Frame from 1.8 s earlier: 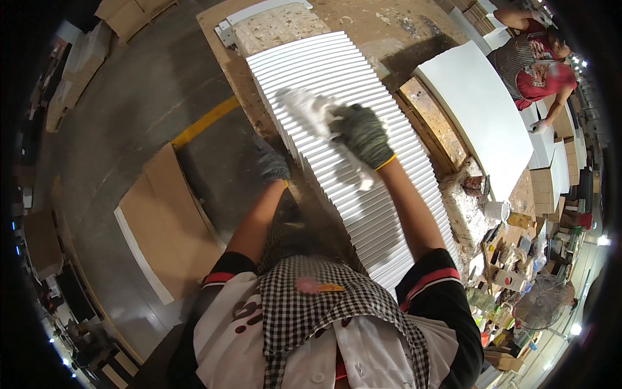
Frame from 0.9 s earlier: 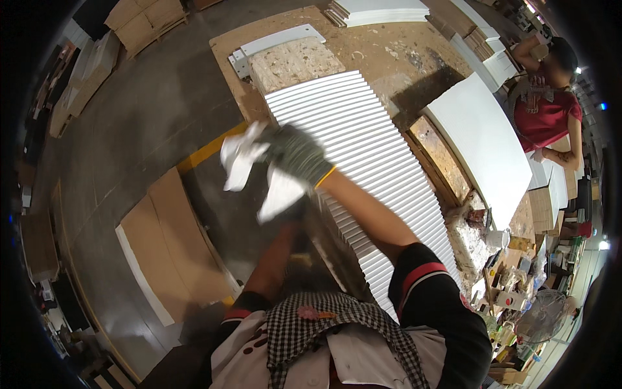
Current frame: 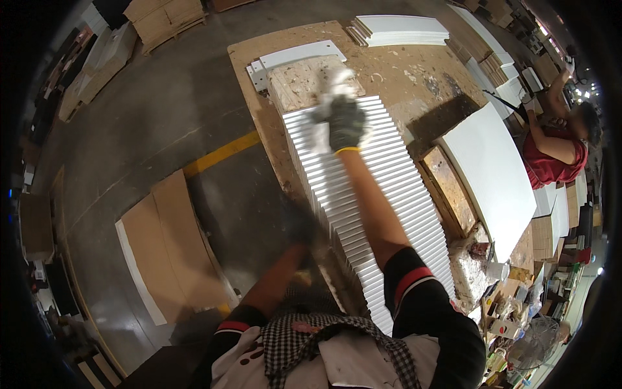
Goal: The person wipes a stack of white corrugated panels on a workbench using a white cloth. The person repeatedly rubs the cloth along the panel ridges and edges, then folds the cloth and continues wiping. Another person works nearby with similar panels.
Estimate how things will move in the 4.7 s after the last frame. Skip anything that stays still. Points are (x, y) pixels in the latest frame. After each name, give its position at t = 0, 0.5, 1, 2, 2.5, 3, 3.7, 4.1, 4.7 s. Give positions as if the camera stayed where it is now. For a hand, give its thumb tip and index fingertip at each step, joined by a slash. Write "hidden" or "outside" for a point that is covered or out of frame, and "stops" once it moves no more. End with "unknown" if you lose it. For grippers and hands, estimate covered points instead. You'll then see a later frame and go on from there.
white cloth: (332, 97) (327, 107) (278, 110) (355, 137) (327, 186) (365, 168) (404, 148) (410, 148) (314, 198)
left hand: (300, 208)/(292, 194) (299, 206)/(292, 193) (300, 206)/(295, 193) (280, 204)/(276, 193) stops
right hand: (322, 111)/(334, 102) (338, 112)/(336, 103) (285, 116)/(287, 115) (369, 155)/(375, 150) (356, 200)/(357, 195) (377, 189)/(381, 189) (399, 169)/(405, 166) (406, 165)/(412, 163) (322, 230)/(328, 218)

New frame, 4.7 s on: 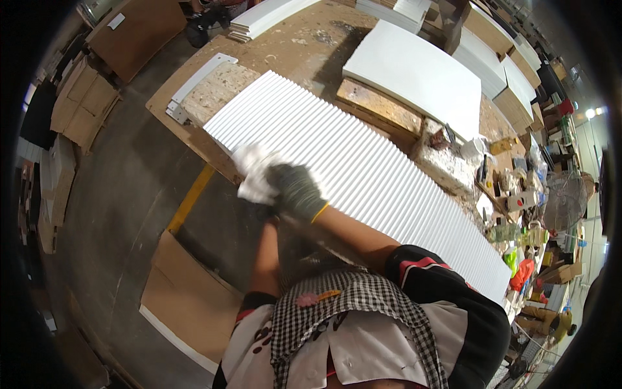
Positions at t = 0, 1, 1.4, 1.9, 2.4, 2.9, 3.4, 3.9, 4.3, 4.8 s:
white cloth: (257, 173) (373, 141) (339, 224) (414, 174) (454, 197) (436, 241) (436, 286) (478, 238) (459, 288) (489, 235)
left hand: (245, 200)/(239, 192) (280, 266)/(275, 256) (318, 272)/(314, 260) (323, 278)/(316, 267) (353, 255)/(340, 236) (385, 263)/(381, 244) (429, 273)/(433, 255) (439, 275)/(444, 255) (442, 276)/(446, 257) (444, 277)/(448, 259)
right hand: (278, 195)/(278, 183) (364, 153)/(370, 156) (356, 245)/(358, 233) (404, 192)/(413, 183) (445, 206)/(448, 205) (445, 248)/(443, 246) (442, 297)/(443, 290) (478, 243)/(480, 245) (456, 296)/(461, 297) (485, 242)/(489, 242)

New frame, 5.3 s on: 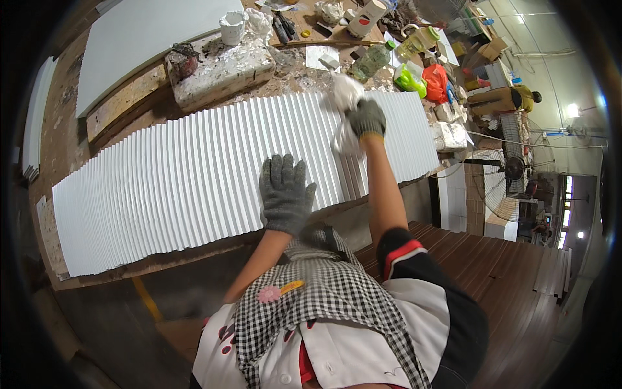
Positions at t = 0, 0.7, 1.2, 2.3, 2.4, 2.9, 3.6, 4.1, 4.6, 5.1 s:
white cloth: (346, 102) (362, 198) (364, 102) (387, 83) (385, 79) (411, 175) (326, 115) (320, 93) (354, 145) (338, 118)
left hand: (314, 185)/(299, 164) (332, 187)/(315, 160) (361, 197)/(363, 171) (357, 198)/(358, 171) (358, 197)/(360, 170) (367, 199)/(363, 169) (259, 184)/(237, 172) stops
right hand: (346, 111)/(357, 109) (377, 208)/(376, 200) (365, 108)/(373, 106) (382, 92)/(390, 87) (377, 83)/(383, 78) (415, 174)/(416, 168) (331, 134)/(337, 124) (319, 98)/(327, 91) (360, 166)/(366, 149) (339, 125)/(354, 121)

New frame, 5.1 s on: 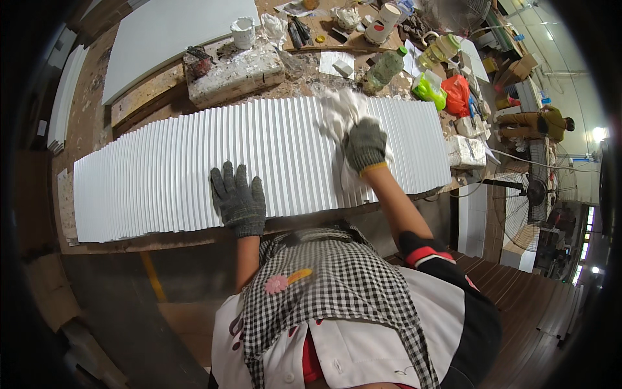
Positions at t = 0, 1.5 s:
white cloth: (347, 124) (334, 138)
left hand: (256, 180)/(238, 167) (310, 261)/(319, 255)
right hand: (345, 131)/(362, 128) (338, 262)/(328, 250)

